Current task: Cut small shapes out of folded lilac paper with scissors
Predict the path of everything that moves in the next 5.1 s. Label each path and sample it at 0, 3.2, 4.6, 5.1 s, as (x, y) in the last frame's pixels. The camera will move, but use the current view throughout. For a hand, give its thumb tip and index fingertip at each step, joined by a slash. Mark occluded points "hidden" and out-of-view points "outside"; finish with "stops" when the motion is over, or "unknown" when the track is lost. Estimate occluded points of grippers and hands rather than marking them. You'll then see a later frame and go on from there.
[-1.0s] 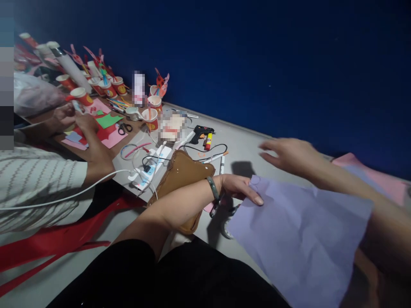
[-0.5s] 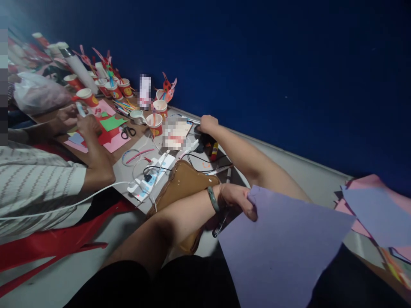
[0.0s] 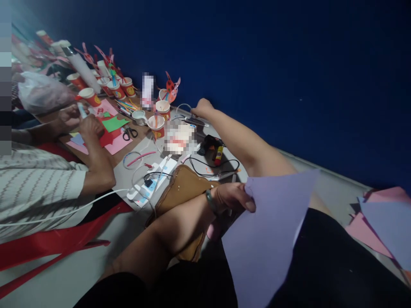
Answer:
lilac paper sheet: (266, 235) (275, 153) (272, 157) (310, 181)
slim black and clear pen: hidden (244, 238) (235, 229) (235, 229)
left hand: (250, 206)/(276, 210) (254, 161)/(261, 151) (251, 164)/(256, 165) (287, 199)/(275, 190)
right hand: (191, 110)/(195, 111) (269, 232)/(261, 225) outside (291, 205)/(295, 204)

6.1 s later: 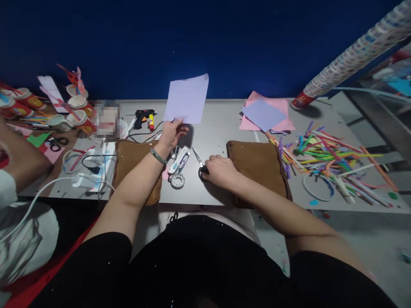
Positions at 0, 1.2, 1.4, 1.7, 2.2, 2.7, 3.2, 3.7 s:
lilac paper sheet: (187, 100) (196, 117) (200, 117) (197, 121) (200, 137) (203, 138) (196, 128) (194, 126)
black-handled scissors: (201, 167) (219, 115) (220, 116) (211, 125) (208, 134) (214, 136) (220, 132) (223, 147)
brown fabric pad: (136, 169) (136, 169) (136, 169) (136, 169) (147, 174) (152, 181) (145, 181) (145, 181)
left hand: (183, 119)/(183, 120) (197, 124)/(195, 130) (200, 126)/(198, 134) (178, 131)/(176, 129) (144, 143)/(143, 150) (158, 146)/(153, 151) (191, 131)/(179, 119) (190, 130)/(177, 118)
right hand: (204, 171)/(207, 166) (208, 125)/(218, 124) (209, 125)/(219, 124) (206, 133)/(214, 131) (210, 143)/(216, 140) (212, 145)/(220, 142) (217, 142)/(226, 140) (230, 152)/(233, 151)

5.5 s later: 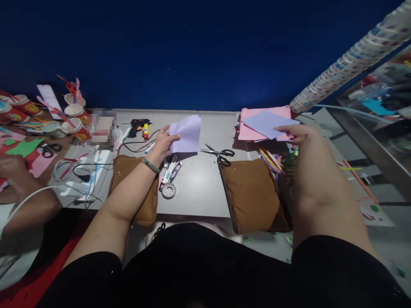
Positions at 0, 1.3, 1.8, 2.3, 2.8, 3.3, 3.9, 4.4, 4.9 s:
lilac paper sheet: (185, 133) (186, 135) (185, 133) (186, 130) (182, 126) (185, 126) (185, 124) stops
stack of pink and lilac papers: (267, 124) (312, 158) stops
orange paper piece: hidden hidden (246, 125) (286, 162) stops
small pale paper scrap: hidden hidden hidden (250, 136) (243, 135) (236, 133) (233, 132) hidden hidden
left hand: (181, 137)/(169, 125) (181, 137)/(170, 125) (180, 136)/(170, 124) (181, 133)/(170, 121) (176, 130)/(168, 120) (179, 130)/(170, 120) (179, 129)/(172, 118) stops

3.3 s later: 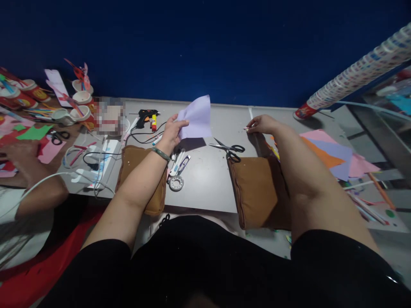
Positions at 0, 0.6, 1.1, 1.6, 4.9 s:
right hand: (246, 132)/(246, 130) (245, 131)/(245, 127) (266, 140)/(270, 144) (328, 257)/(351, 265) (280, 170)/(282, 154)

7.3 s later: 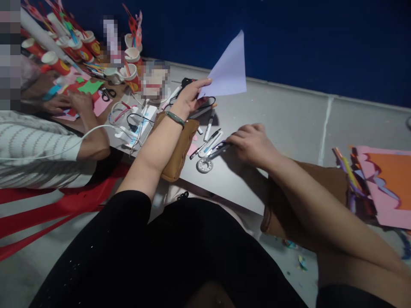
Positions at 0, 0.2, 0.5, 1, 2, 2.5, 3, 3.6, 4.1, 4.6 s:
lilac paper sheet: (227, 72) (228, 69) (221, 60) (216, 106) (177, 71) (174, 71) (188, 85) (202, 99) (207, 106) hidden
black-handled scissors: (223, 147) (243, 154) (257, 149) stops
white marker: (209, 127) (209, 127) (209, 127) (209, 127) (209, 127) (224, 120) (237, 124) stops
slim black and clear pen: (204, 144) (204, 144) (204, 144) hidden hidden (206, 153) (215, 149) (202, 152) (204, 154) (218, 149)
white and blue utility knife: (216, 149) (216, 149) hidden hidden (223, 132) (222, 144) (222, 155) hidden hidden (209, 160)
left hand: (212, 80)/(211, 79) (210, 78)/(210, 76) (204, 64)/(209, 64) (204, 112)/(211, 99) (168, 89)/(172, 85) (166, 91)/(166, 87) unknown
right hand: (235, 146)/(226, 147) (253, 149)/(245, 150) (207, 166)/(205, 152) (198, 174)/(196, 155) (197, 160)/(194, 144) (209, 141)/(205, 141) (230, 140)/(223, 143) (207, 159)/(199, 150) (208, 167)/(203, 151) (239, 150)/(233, 139)

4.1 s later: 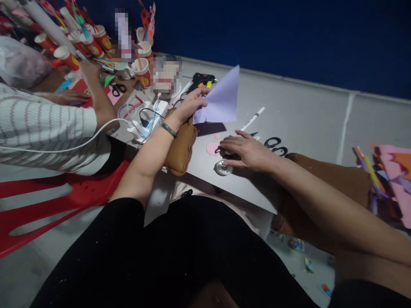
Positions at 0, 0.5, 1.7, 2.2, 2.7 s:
lilac paper sheet: (220, 100) hidden (273, 71) (272, 65) (267, 59)
slim black and clear pen: (220, 149) (234, 145) (218, 147) (214, 137) (214, 137)
right hand: (220, 163)/(214, 147) (253, 147)/(246, 135) (236, 140)/(230, 140) (234, 134)/(226, 134) (227, 133)/(222, 136)

